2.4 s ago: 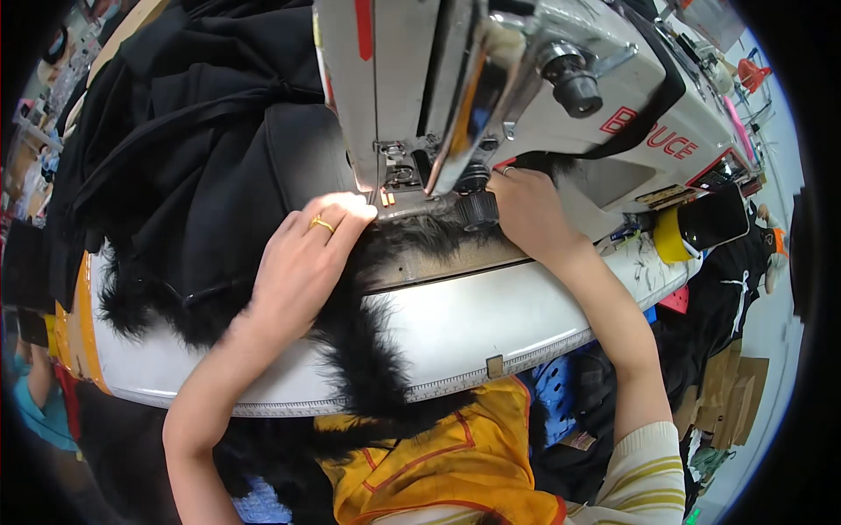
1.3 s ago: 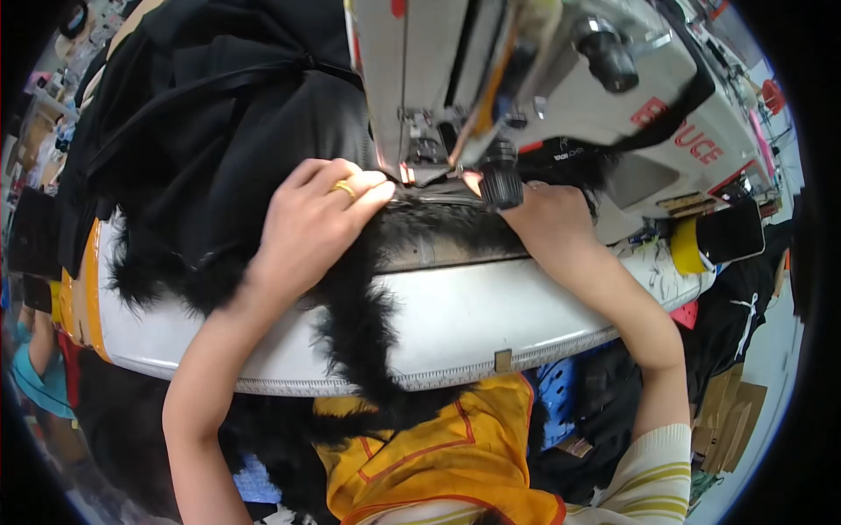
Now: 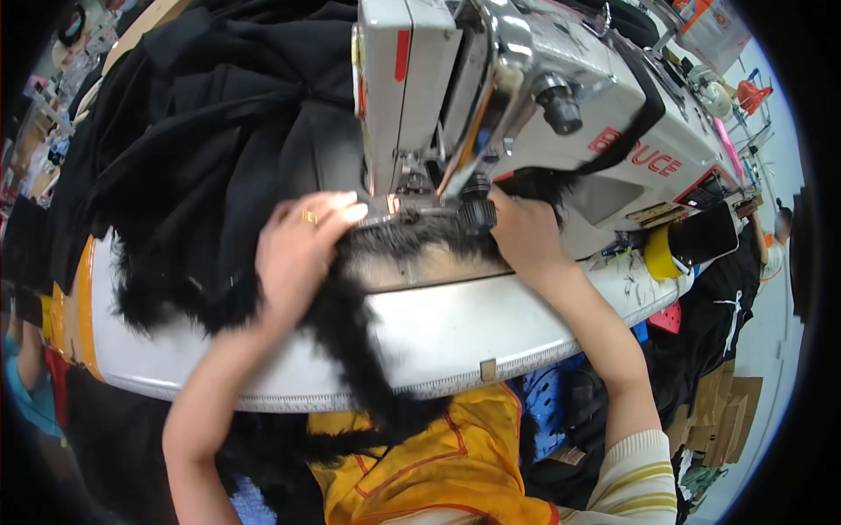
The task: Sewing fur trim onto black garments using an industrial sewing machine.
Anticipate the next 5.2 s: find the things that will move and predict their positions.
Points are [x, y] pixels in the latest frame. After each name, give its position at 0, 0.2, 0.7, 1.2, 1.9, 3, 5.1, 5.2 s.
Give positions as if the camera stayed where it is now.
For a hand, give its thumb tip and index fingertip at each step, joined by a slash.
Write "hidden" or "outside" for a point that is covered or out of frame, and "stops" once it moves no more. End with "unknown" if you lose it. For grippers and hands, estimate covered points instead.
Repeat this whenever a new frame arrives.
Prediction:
black garment with fur trim: [250, 171] [263, 173] [258, 198] [265, 215] [278, 154] [277, 198] [268, 172] [260, 165]
left hand: [345, 233]/[366, 204] [334, 266]/[361, 251] [355, 266]/[370, 250] [348, 309]/[369, 282] [356, 237]/[378, 221] [347, 289]/[365, 267] [333, 240]/[359, 209] [327, 246]/[351, 219]
right hand: [493, 216]/[471, 188] [521, 265]/[481, 229] [458, 251]/[416, 228] [450, 250]/[412, 227] [477, 218]/[485, 221] [469, 209]/[471, 208] [496, 204]/[477, 193] [475, 223]/[469, 209]

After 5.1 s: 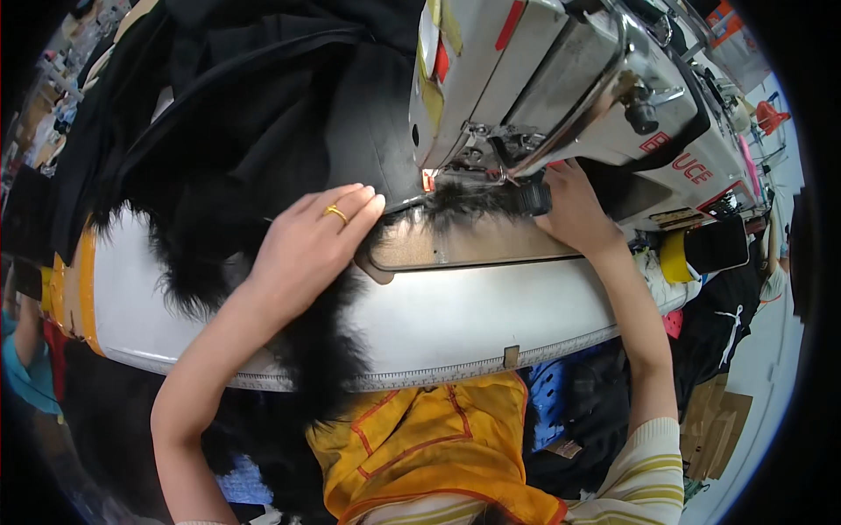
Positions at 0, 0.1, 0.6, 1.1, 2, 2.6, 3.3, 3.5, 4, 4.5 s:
black garment with fur trim: [296, 138] [288, 130] [297, 123] [292, 152] [297, 146] [290, 133] [288, 126] [300, 163] [295, 141] [311, 126]
left hand: [362, 214]/[392, 182] [356, 219]/[383, 192] [371, 214]/[389, 201] [408, 210]/[421, 188] [387, 225]/[409, 221] [389, 209]/[409, 202] [353, 222]/[376, 208] [360, 265]/[393, 247] [374, 230]/[397, 208] [389, 208]/[412, 191]
right hand: [526, 191]/[509, 177] [504, 207]/[500, 193] [554, 184]/[526, 171] [511, 220]/[500, 204] [508, 188]/[497, 183] [517, 175]/[514, 155] [521, 182]/[506, 163] [533, 217]/[498, 190] [508, 191]/[489, 182] [512, 187]/[509, 185]

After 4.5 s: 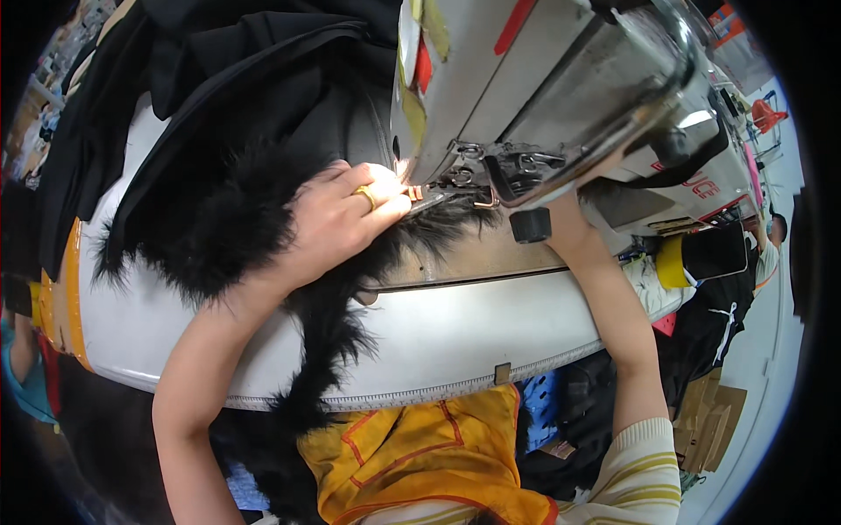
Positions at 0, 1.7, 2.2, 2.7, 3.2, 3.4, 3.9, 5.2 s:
black garment with fur trim: [289, 131] [286, 132] [287, 185] [307, 203] [303, 188] [303, 180] [296, 139] [331, 153]
left hand: [373, 220]/[397, 201] [371, 204]/[399, 186] [319, 277]/[335, 261] [242, 312]/[275, 279] [352, 267]/[364, 251] [348, 273]/[356, 260] [372, 224]/[394, 202] [317, 233]/[371, 206]
right hand: [503, 191]/[500, 189] [524, 185]/[502, 171] [501, 218]/[447, 194] [486, 253]/[439, 217] [459, 264]/[407, 244] [456, 262]/[409, 242] [505, 217]/[496, 212] [476, 260]/[461, 214]

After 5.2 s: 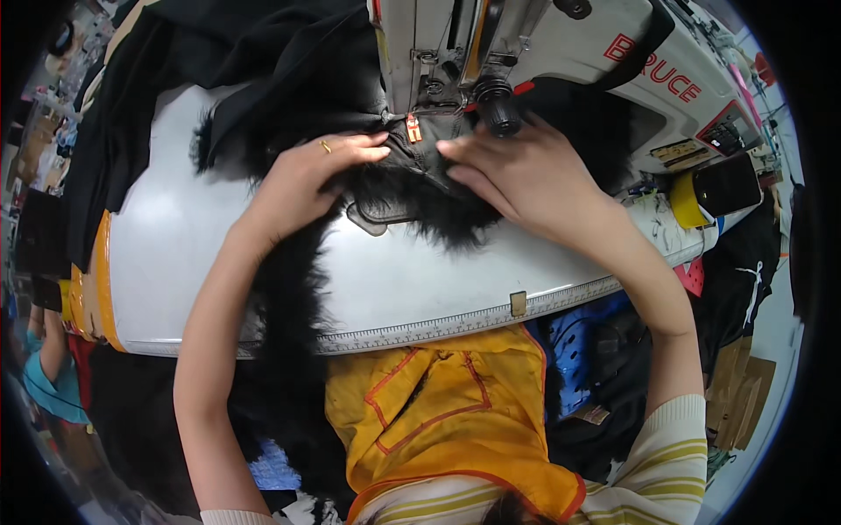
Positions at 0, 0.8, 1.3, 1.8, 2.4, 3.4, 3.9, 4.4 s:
black garment with fur trim: [335, 112] [331, 114] [332, 125] [330, 110] [332, 98] [343, 126] [335, 105] [328, 109]
left hand: [331, 186]/[376, 154] [405, 177]/[419, 161] [374, 194]/[394, 168] [383, 177]/[405, 157] [385, 159]/[404, 143] [399, 210]/[425, 176] [370, 175]/[402, 154] [374, 171]/[401, 151]
right hand: [482, 197]/[462, 154] [489, 190]/[437, 158] [498, 163]/[475, 142] [506, 144]/[523, 147] [471, 129]/[480, 133] [495, 188]/[447, 150] [491, 147]/[501, 141] [493, 149]/[504, 149]

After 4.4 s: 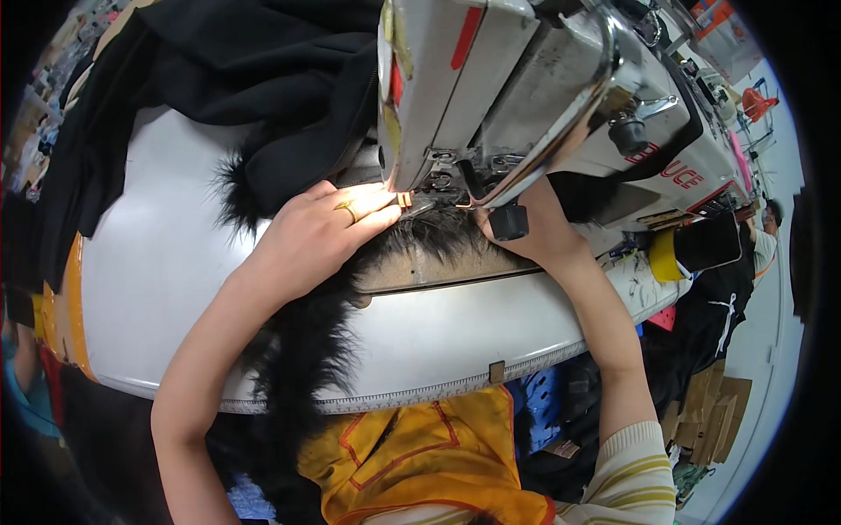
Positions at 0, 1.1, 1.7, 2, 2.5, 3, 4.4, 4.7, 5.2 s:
black garment with fur trim: [315, 157] [332, 188] [334, 193] [315, 159] [318, 159] [317, 138] [306, 155] [309, 153] [332, 169]
left hand: [360, 232]/[389, 212] [357, 266]/[394, 238] [369, 282]/[395, 261] [350, 238]/[380, 218] [358, 228]/[390, 209] [339, 212]/[383, 206] [359, 227]/[385, 212] [354, 220]/[385, 205] [347, 241]/[387, 223]
right hand: [481, 210]/[492, 211] [481, 261]/[433, 233] [471, 251]/[435, 236] [477, 221]/[470, 220] [483, 209]/[470, 205] [486, 206]/[465, 193] [492, 225]/[466, 208] [484, 217]/[461, 202] [469, 247]/[426, 214]

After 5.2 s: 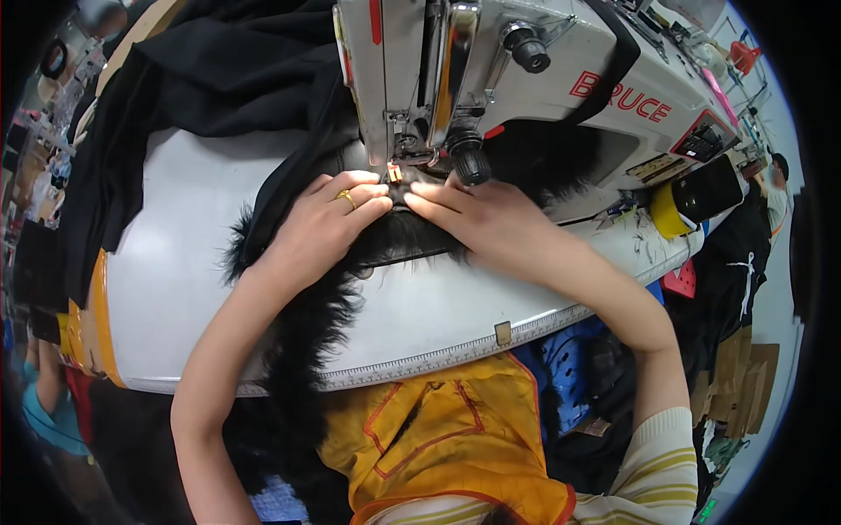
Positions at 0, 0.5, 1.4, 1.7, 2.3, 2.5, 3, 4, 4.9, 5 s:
black garment with fur trim: [328, 160] [319, 153] [332, 155] [352, 159] [345, 176] [346, 187] [320, 178] [334, 156] [370, 189] [380, 186]
left hand: [350, 225]/[383, 203] [364, 209]/[376, 193] [366, 211]/[377, 184] [368, 220]/[384, 202] [376, 231]/[401, 208] [342, 242]/[358, 219] [381, 221]/[394, 192] [362, 215]/[377, 204] [333, 234]/[354, 221] [350, 243]/[374, 228]
right hand: [463, 217]/[417, 191] [497, 188]/[459, 169] [479, 192]/[459, 180] [512, 200]/[470, 182] [482, 249]/[439, 209] [456, 207]/[411, 184] [462, 197]/[420, 180] [487, 175]/[484, 177] [483, 211]/[447, 195] [476, 224]/[428, 207]

